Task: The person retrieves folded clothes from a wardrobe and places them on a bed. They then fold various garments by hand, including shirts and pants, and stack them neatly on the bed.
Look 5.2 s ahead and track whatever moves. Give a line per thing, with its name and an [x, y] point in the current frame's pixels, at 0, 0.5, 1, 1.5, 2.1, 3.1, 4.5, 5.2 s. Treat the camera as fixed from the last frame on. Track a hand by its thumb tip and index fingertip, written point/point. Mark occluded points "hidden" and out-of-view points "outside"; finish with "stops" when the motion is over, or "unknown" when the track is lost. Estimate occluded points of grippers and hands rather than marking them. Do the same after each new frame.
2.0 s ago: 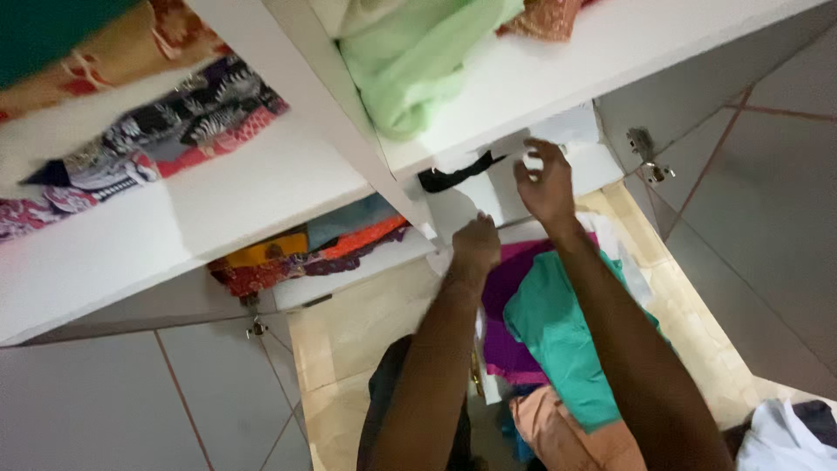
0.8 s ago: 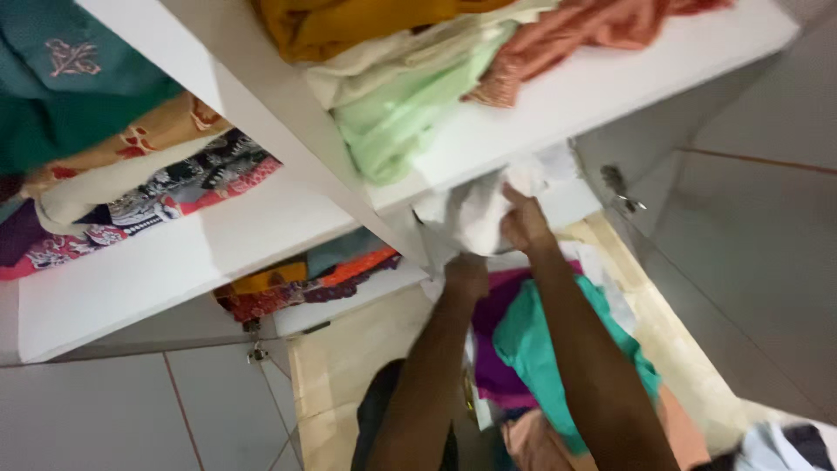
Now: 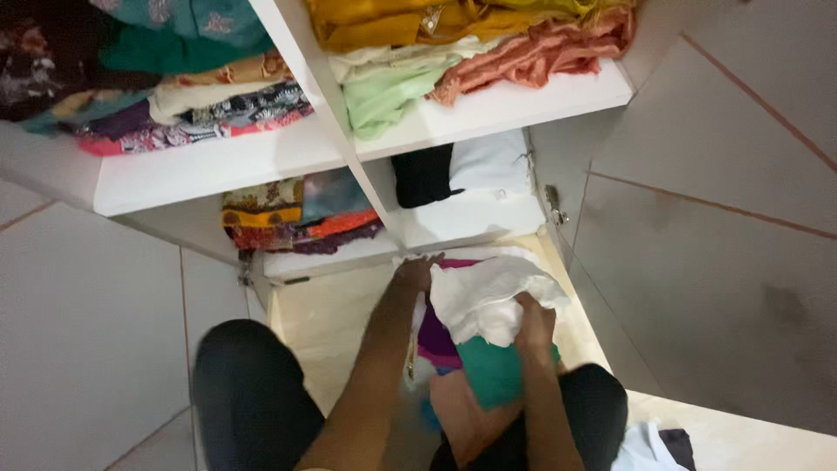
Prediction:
small white folded garment: [490, 297] [525, 340] [513, 376] [495, 400] [472, 309] [472, 309] [472, 309] hidden
white striped folded garment: [490, 162] [490, 162] [490, 162] [490, 162] [490, 162] [509, 129] [403, 170] [466, 265]
left hand: [434, 288]/[444, 255] [459, 288]/[470, 267] [396, 401]/[436, 346] [474, 341]/[485, 302] [453, 369]/[460, 316] [425, 409]/[436, 344] [443, 354]/[447, 316] [396, 244]/[397, 232]
right hand: [523, 295]/[522, 295] [553, 315]/[548, 307] [560, 397]/[558, 379] [543, 286]/[570, 255] [471, 125]/[494, 83] [510, 95]/[520, 74] [523, 132]/[509, 124] [531, 265]/[546, 247]

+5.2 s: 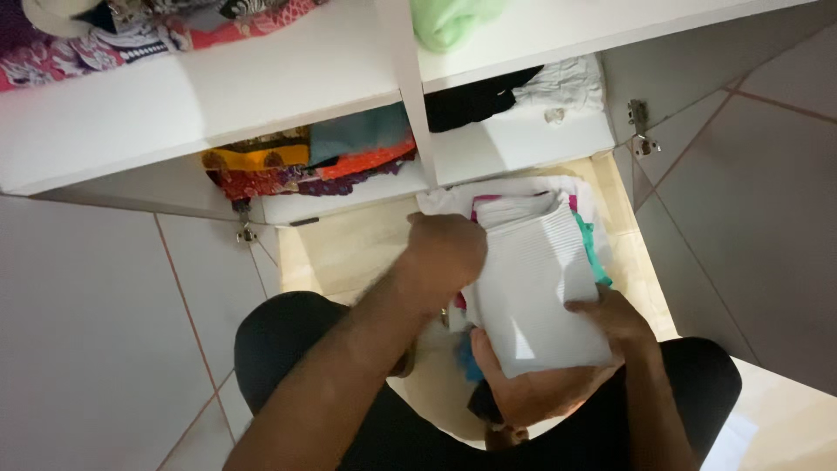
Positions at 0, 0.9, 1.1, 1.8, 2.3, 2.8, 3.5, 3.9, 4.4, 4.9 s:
white striped folded garment: [539, 288] [502, 383] stops
black folded garment: [473, 102] [473, 102] [460, 147] [472, 183] [484, 211] [488, 213] [495, 217] [507, 220] [517, 298] [556, 386]
left hand: [463, 261]/[463, 250] [500, 363]/[494, 328] [492, 375]/[491, 336] [474, 387]/[484, 354] [491, 404]/[496, 368] [509, 415]/[495, 374] [530, 392]/[489, 351] [513, 220]/[490, 244] [485, 292]/[480, 268] [484, 288]/[469, 230]
right hand: [566, 305]/[577, 292] [501, 146]/[510, 129] [510, 135]/[524, 121] [530, 183]/[541, 184] [472, 257]/[477, 195] [562, 173]/[573, 158] [569, 184]/[562, 203] [592, 212]/[591, 198] [540, 354]/[567, 305] [609, 352]/[610, 311]

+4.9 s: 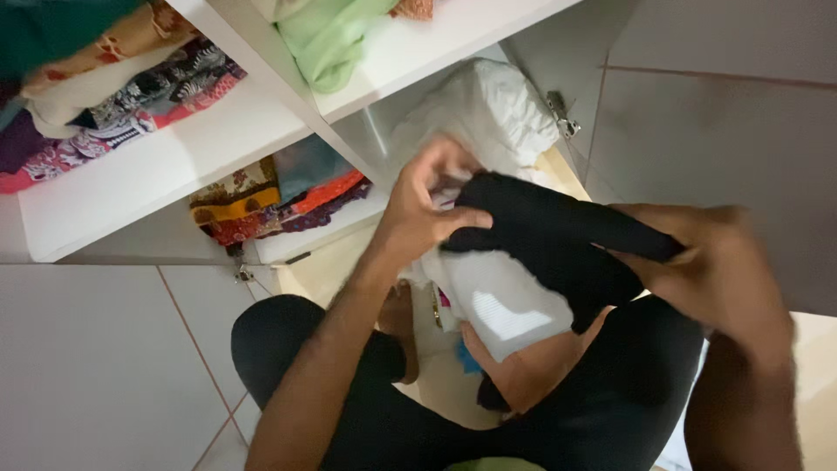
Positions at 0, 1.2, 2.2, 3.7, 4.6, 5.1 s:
black folded garment: [556, 242] [482, 254] [482, 254] [482, 254] [482, 254] [431, 264]
large white folded garment: [484, 118] [491, 129] [539, 200] [461, 242] [463, 266] [454, 267]
stack of teal, magenta and white clothes: [452, 155] [452, 155] [452, 155] [452, 155] [452, 155] [389, 122]
left hand: [490, 220]/[467, 170] [482, 272]/[478, 268] [415, 238]/[414, 239] [410, 231]/[414, 226] [377, 279]/[381, 280] [371, 286]/[375, 291]
right hand: [615, 254]/[609, 216] [509, 150]/[567, 142] [602, 243]/[593, 229] [444, 256]/[473, 210] [455, 265]/[476, 230] [470, 246]/[484, 224]

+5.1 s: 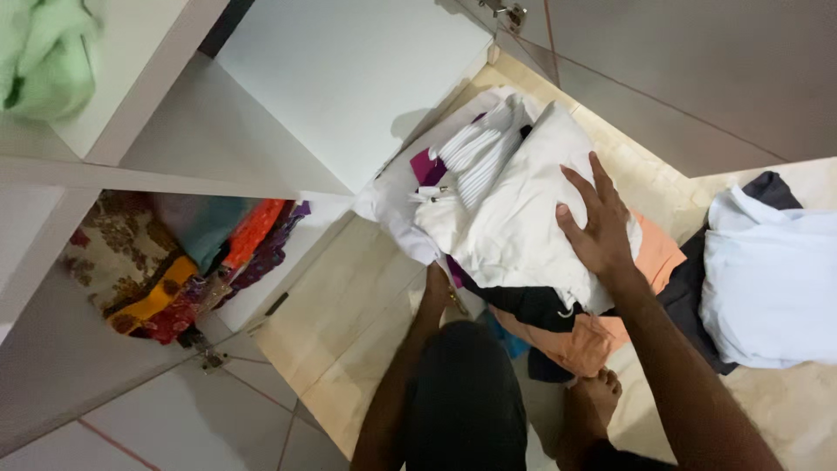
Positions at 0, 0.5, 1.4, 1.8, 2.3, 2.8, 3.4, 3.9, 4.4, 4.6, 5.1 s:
black folded garment: [530, 305] [478, 311] outside outside outside outside stops
large white folded garment: [539, 216] [497, 232] outside outside outside outside outside stops
stack of teal, magenta and white clothes: [426, 167] [408, 154] outside hidden hidden outside stops
left hand: [457, 259]/[462, 261] [442, 247]/[454, 245] outside outside outside outside outside outside outside outside [442, 390]/[440, 377]
right hand: [556, 209]/[566, 174] [500, 229]/[530, 186] outside outside unknown

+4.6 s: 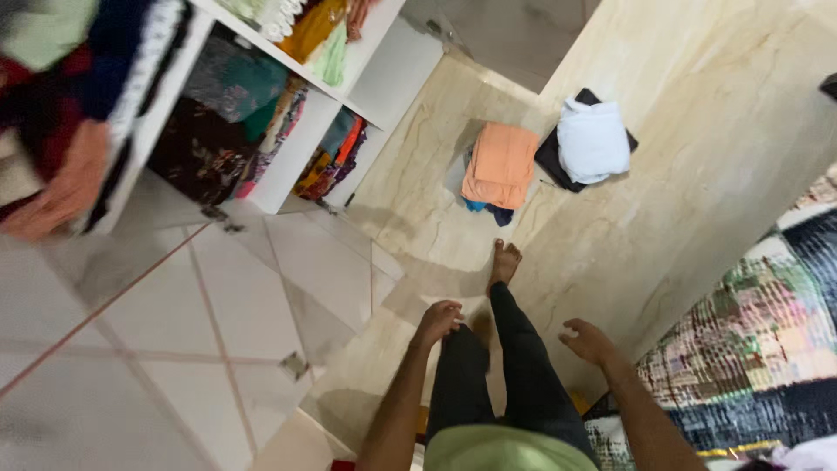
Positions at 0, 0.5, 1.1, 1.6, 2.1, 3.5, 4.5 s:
peach folded garment: [500, 166] [500, 166] [537, 225] [544, 287] [586, 425] outside outside
blue and navy folded clothes: [488, 211] [488, 211] [520, 266] [518, 329] hidden outside outside
left hand: [460, 309]/[463, 307] [429, 263]/[422, 257] [475, 229]/[466, 221] [484, 286]/[471, 286] [514, 397]/[508, 380] outside outside
right hand: [554, 335]/[563, 322] [488, 257]/[492, 248] [520, 238]/[533, 242] [522, 302]/[517, 293] [560, 430]/[560, 419] outside outside

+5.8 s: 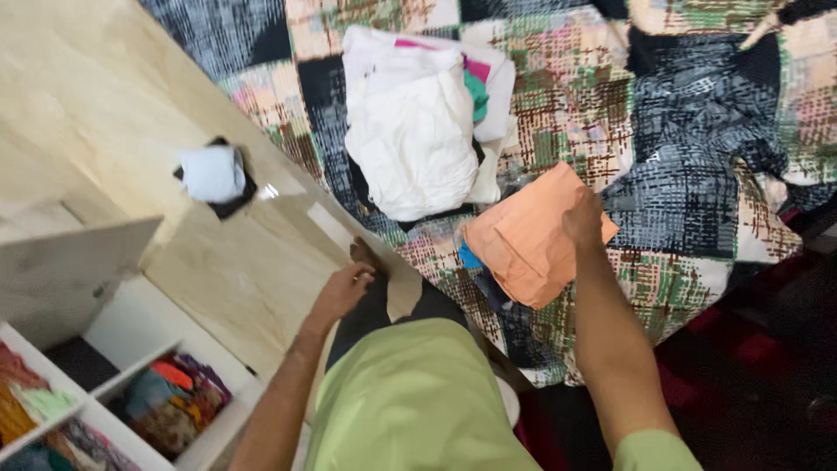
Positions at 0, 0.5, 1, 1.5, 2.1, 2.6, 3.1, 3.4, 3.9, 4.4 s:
peach folded garment: [536, 235] [533, 229] [515, 248] [433, 297] [438, 258] [450, 349] [433, 344] [413, 341] [397, 341] [384, 283]
left hand: [367, 275]/[371, 270] [370, 269]/[374, 264] [429, 274]/[435, 271] [421, 268]/[434, 251] [413, 331]/[427, 278] [453, 339]/[453, 296] [422, 327]/[436, 300] [380, 328]/[440, 303] [417, 314]/[401, 279] [371, 281]/[386, 281]
right hand: [572, 209]/[579, 187] [576, 207]/[589, 195] [547, 257]/[555, 239] [451, 327]/[443, 310] [491, 298]/[484, 248] [530, 306]/[480, 261] [530, 330]/[484, 279] [471, 350]/[455, 283] [403, 331]/[403, 267] [402, 309]/[417, 271]

